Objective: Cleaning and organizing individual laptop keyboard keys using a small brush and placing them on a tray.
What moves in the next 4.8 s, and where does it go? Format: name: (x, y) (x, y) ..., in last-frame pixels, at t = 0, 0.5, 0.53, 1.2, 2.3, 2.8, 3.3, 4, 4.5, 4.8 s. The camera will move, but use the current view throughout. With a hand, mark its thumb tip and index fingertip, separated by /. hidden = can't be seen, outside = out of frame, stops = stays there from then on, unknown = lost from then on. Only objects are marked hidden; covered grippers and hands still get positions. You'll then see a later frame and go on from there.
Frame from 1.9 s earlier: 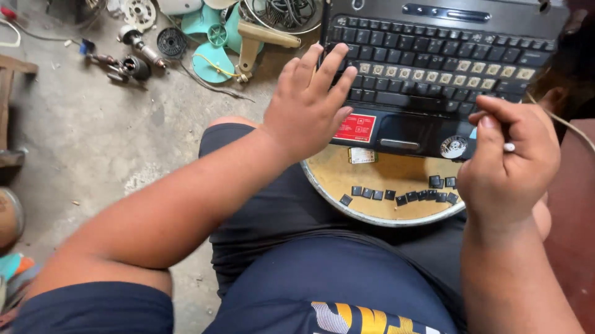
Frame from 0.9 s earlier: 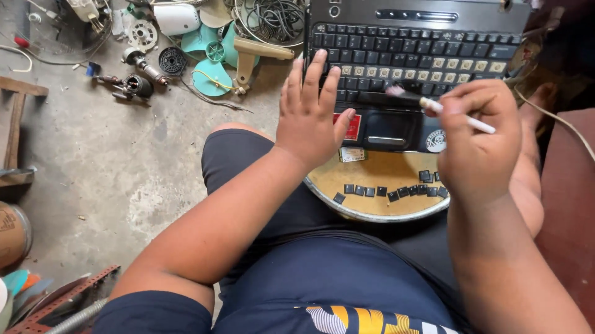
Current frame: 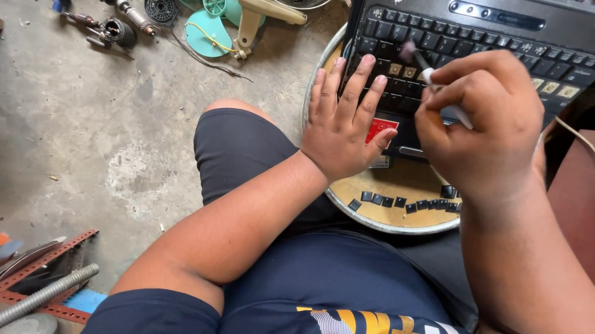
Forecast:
small white-handled brush: (434, 82) (449, 101) (438, 107) (389, 119) (502, 127) (517, 108) (536, 158) (495, 185) (481, 191) (493, 220)
black keycap: (366, 196) (366, 196) (366, 196) (366, 196) (366, 196) (366, 196) (366, 196) (366, 192) (391, 196) (410, 199)
left hand: (397, 131)/(383, 78) (392, 122)/(376, 98) (392, 122)/(375, 97) (386, 125)/(370, 91) (391, 121)/(364, 85) (383, 121)/(390, 85) (384, 125)/(371, 94) (369, 199)/(361, 188) (363, 195)/(361, 187) (405, 206)/(403, 198)
right hand: (431, 85)/(437, 105) (451, 99)/(455, 126) (440, 109)/(445, 134) (391, 126)/(403, 134) (512, 156)/(506, 163) (530, 123)/(522, 129) (545, 168)/(581, 175) (530, 190)/(507, 180) (519, 187)/(492, 184) (496, 217)/(470, 206)

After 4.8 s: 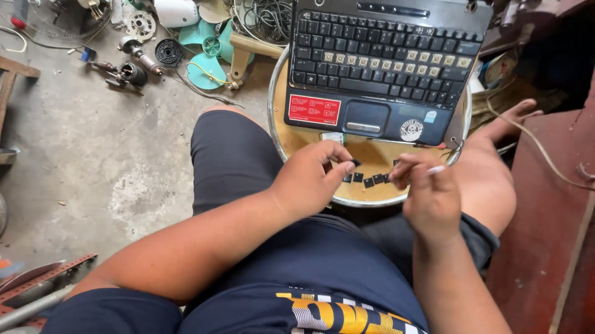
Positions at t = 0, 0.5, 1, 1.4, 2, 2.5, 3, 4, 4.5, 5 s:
small white-handled brush: (420, 169) (428, 204) (423, 215) (428, 211) (425, 205) (418, 199) (449, 187) (422, 183) (412, 186) (422, 184)
black keycap: (355, 163) (355, 168) (358, 180) (360, 190) (363, 207) (363, 207) (366, 197) (357, 183) (356, 192) (358, 191)
left hand: (349, 166)/(348, 162) (349, 168)/(355, 160) (355, 187)/(365, 188) (354, 195)/(365, 199) (357, 204)/(366, 206) (363, 202)/(365, 202) (358, 193)/(365, 193) (350, 181)/(357, 175) (351, 188)/(358, 185) (354, 191)/(359, 187)
right hand: (420, 164)/(403, 162) (441, 205)/(410, 186) (451, 223)/(421, 216) (446, 202)/(425, 213) (445, 192)/(423, 211) (434, 189)/(414, 201) (474, 175)/(450, 180) (432, 175)/(411, 181) (415, 172)/(394, 181) (436, 167)/(410, 174)

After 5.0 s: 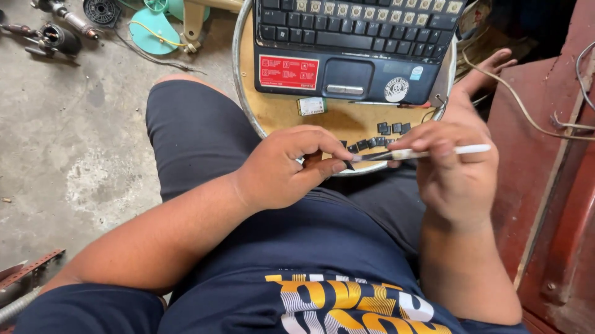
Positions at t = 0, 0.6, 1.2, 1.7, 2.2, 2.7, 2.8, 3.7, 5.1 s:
small white-handled brush: (421, 153) (423, 160) (412, 148) (428, 159) (422, 157) (413, 146) (422, 155) (410, 146) (413, 166)
right hand: (438, 133)/(407, 142) (452, 147)/(425, 155) (426, 136)/(395, 134) (462, 142)/(435, 150) (441, 149)/(423, 146) (420, 136)/(409, 140) (448, 143)/(427, 147) (419, 137)/(406, 140) (433, 163)/(411, 161)

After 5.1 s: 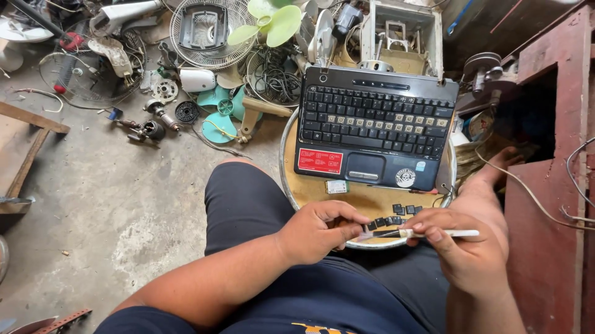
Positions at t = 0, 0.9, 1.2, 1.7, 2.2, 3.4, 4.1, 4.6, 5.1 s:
small white-handled brush: (418, 234) (404, 236) (400, 236) (398, 236) (398, 241) (396, 245) (385, 248) (403, 245) (394, 248)
black keycap: (364, 227) (360, 214) (361, 210) (359, 210) (358, 208) (359, 218) (354, 213) stops
left hand: (359, 230)/(368, 223) (355, 215)/(365, 205) (355, 213)/(365, 203) (354, 214)/(361, 202) (352, 209)/(362, 202) (357, 212)/(364, 209) (352, 208)/(361, 210) stops
right hand: (433, 231)/(417, 230) (404, 236)/(396, 231) (398, 235)/(392, 227) (396, 238)/(391, 229) (395, 248)/(394, 234) (394, 250)/(385, 238) (379, 255)/(375, 241) (400, 251)/(398, 237) (392, 257)/(384, 244)

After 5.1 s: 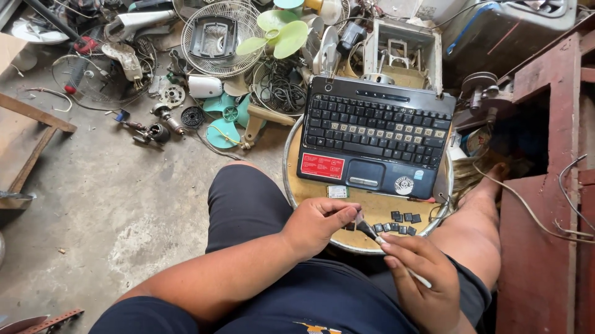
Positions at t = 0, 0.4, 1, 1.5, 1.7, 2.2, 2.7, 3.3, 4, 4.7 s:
small white-handled brush: (392, 249) (416, 254) (404, 244) (444, 220) (457, 227) (457, 259) (424, 255) (423, 241) (425, 244) (436, 257)
black keycap: (358, 212) (358, 208) (362, 220) (380, 210) (385, 208) (382, 220) (368, 232) (372, 224) stops
left hand: (357, 209)/(362, 214) (355, 211)/(357, 200) (361, 222)/(360, 215) (370, 209)/(377, 203) (377, 209)/(385, 200) (380, 223)/(393, 206) (363, 228)/(382, 216) (367, 226)/(375, 219) (372, 232)/(373, 227) (366, 231)/(367, 224)
right hand: (390, 257)/(383, 245) (419, 259)/(412, 247) (408, 242)/(395, 234) (454, 217)/(444, 211) (459, 222)/(451, 216) (464, 266)/(450, 250) (403, 252)/(417, 255) (402, 234)/(410, 231) (402, 236)/(416, 238) (412, 242)/(424, 245)

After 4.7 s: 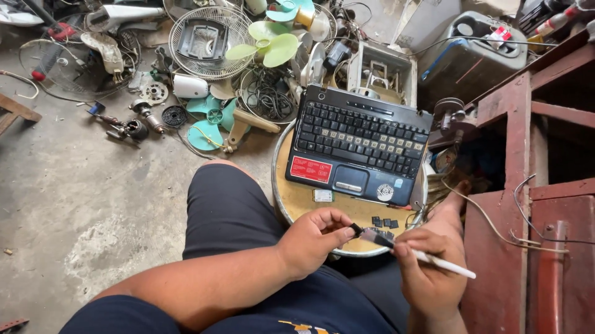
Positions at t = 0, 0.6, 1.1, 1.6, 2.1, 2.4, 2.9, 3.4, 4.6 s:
small white-handled brush: (417, 254) (408, 254) (410, 269) (414, 267) (413, 258) (417, 258) (426, 255) (427, 223) (355, 136)
left hand: (352, 232)/(353, 226) (352, 233)/(352, 227) (350, 237)/(350, 233) (350, 236)/(351, 231) (347, 231)/(348, 227) (349, 232)/(349, 229) (353, 241)/(354, 237) (357, 225)/(357, 223) (325, 175)/(329, 181)
right hand: (396, 241)/(407, 243) (387, 241)/(402, 246) (387, 256)/(397, 253) (392, 251)/(402, 254) (394, 243)/(403, 245) (393, 242)/(405, 247) (399, 241)/(411, 247) (399, 210)/(407, 210) (341, 131)/(346, 131)

